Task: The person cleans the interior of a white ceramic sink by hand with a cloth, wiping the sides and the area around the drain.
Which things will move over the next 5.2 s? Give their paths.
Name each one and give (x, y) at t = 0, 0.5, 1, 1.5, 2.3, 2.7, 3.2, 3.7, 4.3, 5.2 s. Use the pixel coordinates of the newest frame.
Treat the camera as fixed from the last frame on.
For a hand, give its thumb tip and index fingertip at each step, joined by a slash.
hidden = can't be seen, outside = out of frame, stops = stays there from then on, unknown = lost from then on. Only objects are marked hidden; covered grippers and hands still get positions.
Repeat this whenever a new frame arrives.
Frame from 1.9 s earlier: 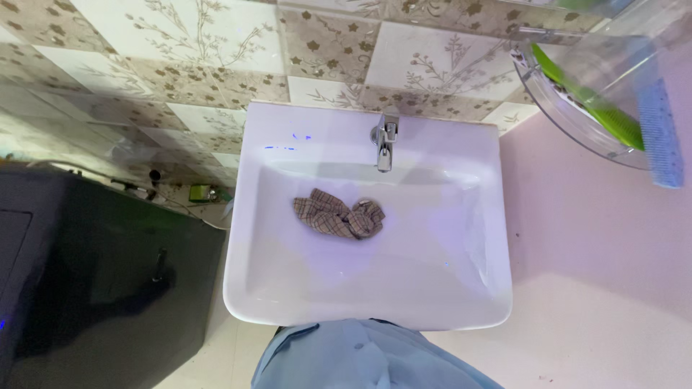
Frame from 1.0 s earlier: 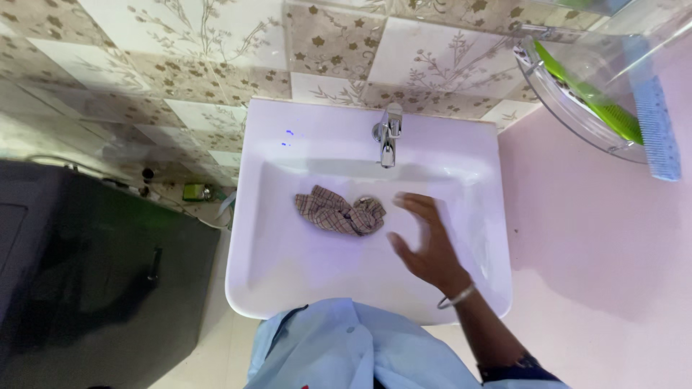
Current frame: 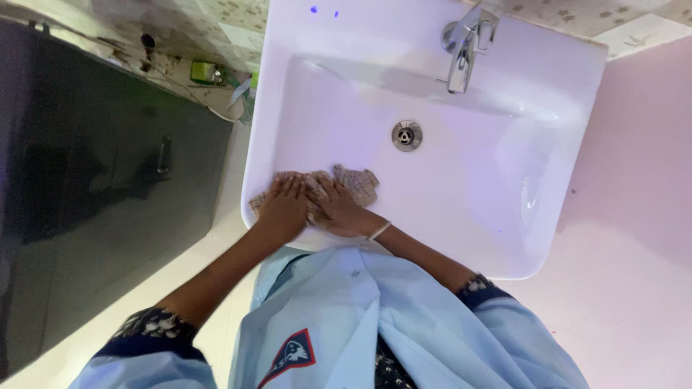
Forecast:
brown checked cloth: (316, 194) (380, 154) (278, 123) (358, 201) (380, 168) (347, 135) (299, 185) (346, 114) (276, 123) (293, 156)
left hand: (309, 209)/(307, 175) (382, 185)/(380, 150) (294, 149)/(270, 112) (361, 214)/(353, 194) (386, 181)/(375, 154) (349, 149)/(341, 123) (317, 216)/(303, 190) (345, 139)/(336, 115) (289, 157)/(263, 118) (300, 186)/(285, 154)
right hand: (315, 216)/(312, 181) (375, 187)/(385, 152) (282, 147)/(280, 109) (362, 222)/(357, 196) (373, 186)/(380, 157) (352, 146)/(351, 124) (321, 197)/(313, 176) (345, 131)/(355, 102) (282, 151)/(279, 115) (298, 183)/(299, 145)

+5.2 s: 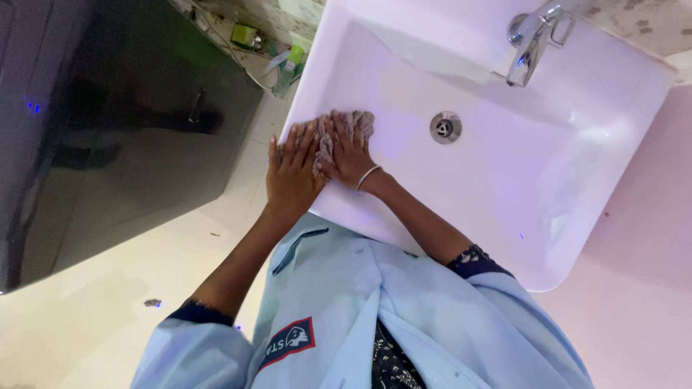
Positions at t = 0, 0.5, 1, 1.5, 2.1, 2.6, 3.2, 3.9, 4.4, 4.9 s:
brown checked cloth: (325, 138) (408, 180) (323, 94) (402, 181) (444, 198) (408, 146) (448, 128) (452, 136) (436, 202) (338, 162)
left hand: (326, 169)/(317, 135) (400, 202)/(398, 169) (322, 120)/(311, 83) (393, 194)/(393, 166) (433, 212)/(434, 186) (402, 170)/(399, 140) (425, 149)/(432, 123) (428, 153)/(439, 132) (418, 211)/(423, 189) (335, 185)/(327, 158)
right hand: (324, 166)/(330, 126) (400, 196)/(412, 171) (327, 123)/(332, 82) (396, 194)/(407, 167) (442, 208)/(456, 189) (407, 173)/(411, 146) (433, 154)/(447, 127) (441, 155)/(456, 125) (453, 211)/(451, 184) (352, 182)/(351, 153)

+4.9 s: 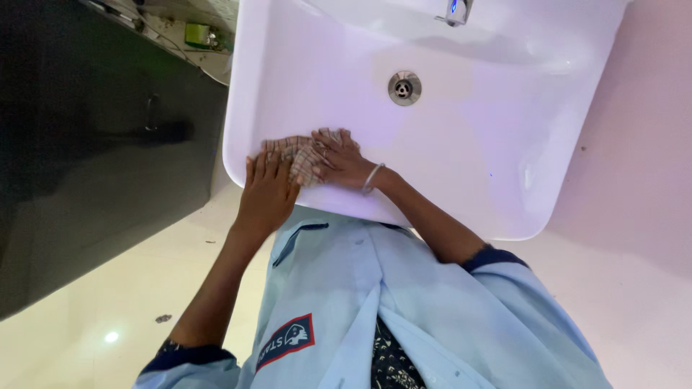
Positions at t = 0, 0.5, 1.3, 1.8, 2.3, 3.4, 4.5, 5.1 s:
brown checked cloth: (306, 155) (340, 87) (295, 41) (262, 158) (346, 93) (326, 173) (276, 105) (327, 170)
left hand: (304, 179)/(292, 152) (327, 120)/(323, 90) (310, 66)/(296, 28) (278, 180)/(256, 143) (351, 112)/(342, 82) (325, 196)/(325, 166) (280, 134)/(269, 93) (328, 191)/(326, 160)
right hand: (324, 172)/(320, 143) (350, 106)/(347, 69) (319, 85)/(315, 48) (282, 191)/(270, 154) (352, 121)/(354, 91) (342, 199)/(333, 165) (287, 136)/(279, 85) (336, 193)/(339, 147)

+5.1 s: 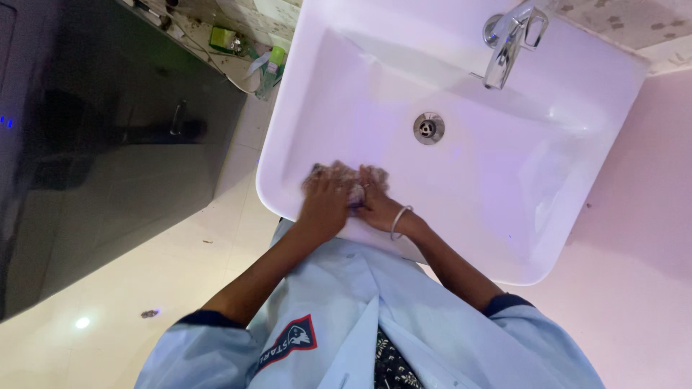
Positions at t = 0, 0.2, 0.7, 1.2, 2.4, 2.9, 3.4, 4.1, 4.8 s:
brown checked cloth: (347, 184) (299, 145) (372, 176) (355, 107) (373, 192) (349, 77) (333, 187) (379, 145) (356, 68)
left hand: (345, 204)/(348, 174) (302, 171)/(302, 138) (367, 196)/(376, 169) (347, 130)/(353, 103) (361, 207)/(369, 180) (337, 99)/(343, 69) (331, 206)/(326, 179) (378, 166)/(378, 135) (352, 99)/(356, 64)
right hand: (352, 208)/(360, 164) (307, 173)/(318, 120) (374, 203)/(385, 162) (358, 134)/(361, 94) (373, 212)/(372, 177) (343, 105)/(347, 63) (336, 218)/(333, 180) (377, 169)/(388, 137) (357, 107)/(364, 80)

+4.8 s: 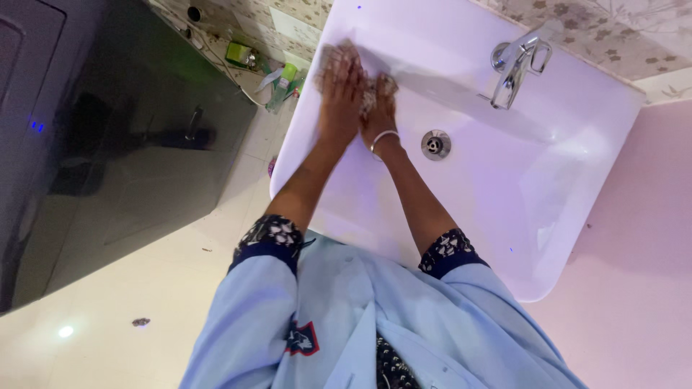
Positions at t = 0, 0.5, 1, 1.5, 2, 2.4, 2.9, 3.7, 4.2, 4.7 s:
brown checked cloth: (360, 79) (299, 175) (376, 109) (302, 150) (376, 135) (305, 155) (386, 161) (401, 156) (323, 147) (425, 199)
left hand: (355, 108)/(361, 74) (303, 198)/(303, 162) (374, 129)/(377, 100) (304, 174)/(302, 136) (368, 154)/(372, 125) (311, 180)/(310, 143) (384, 183)/(386, 154) (394, 181)/(402, 153) (329, 177)/(325, 146) (422, 218)/(422, 194)
right hand: (360, 117)/(368, 90) (310, 201)/(307, 170) (374, 135)/(388, 108) (310, 177)/(310, 137) (375, 161)/(385, 131) (314, 186)/(310, 145) (388, 188)/(392, 157) (398, 181)/(410, 154) (332, 173)/(331, 138) (422, 218)/(430, 194)

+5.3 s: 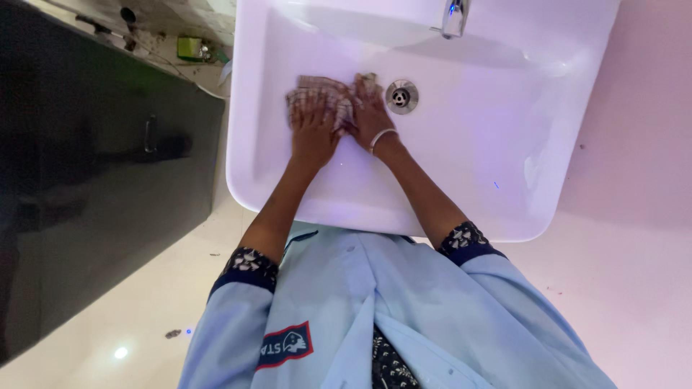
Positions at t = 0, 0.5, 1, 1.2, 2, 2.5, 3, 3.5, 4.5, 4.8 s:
brown checked cloth: (334, 103) (344, 186) (370, 79) (444, 101) (444, 171) (335, 134) (414, 107) (332, 179) (311, 171) (283, 64)
left hand: (342, 135)/(333, 108) (342, 201)/(335, 190) (370, 110)/(365, 72) (435, 132)/(432, 100) (428, 189)/(432, 168) (337, 161)/(334, 136) (402, 135)/(401, 110) (337, 201)/(329, 177) (307, 188)/(298, 161) (284, 90)/(269, 49)
right hand: (344, 129)/(342, 88) (356, 202)/(362, 181) (384, 97)/(381, 67) (444, 121)/(453, 92) (445, 183)/(453, 172) (347, 162)/(350, 128) (415, 132)/(419, 100) (356, 194)/(341, 172) (328, 196)/(316, 172) (302, 99)/(300, 90)

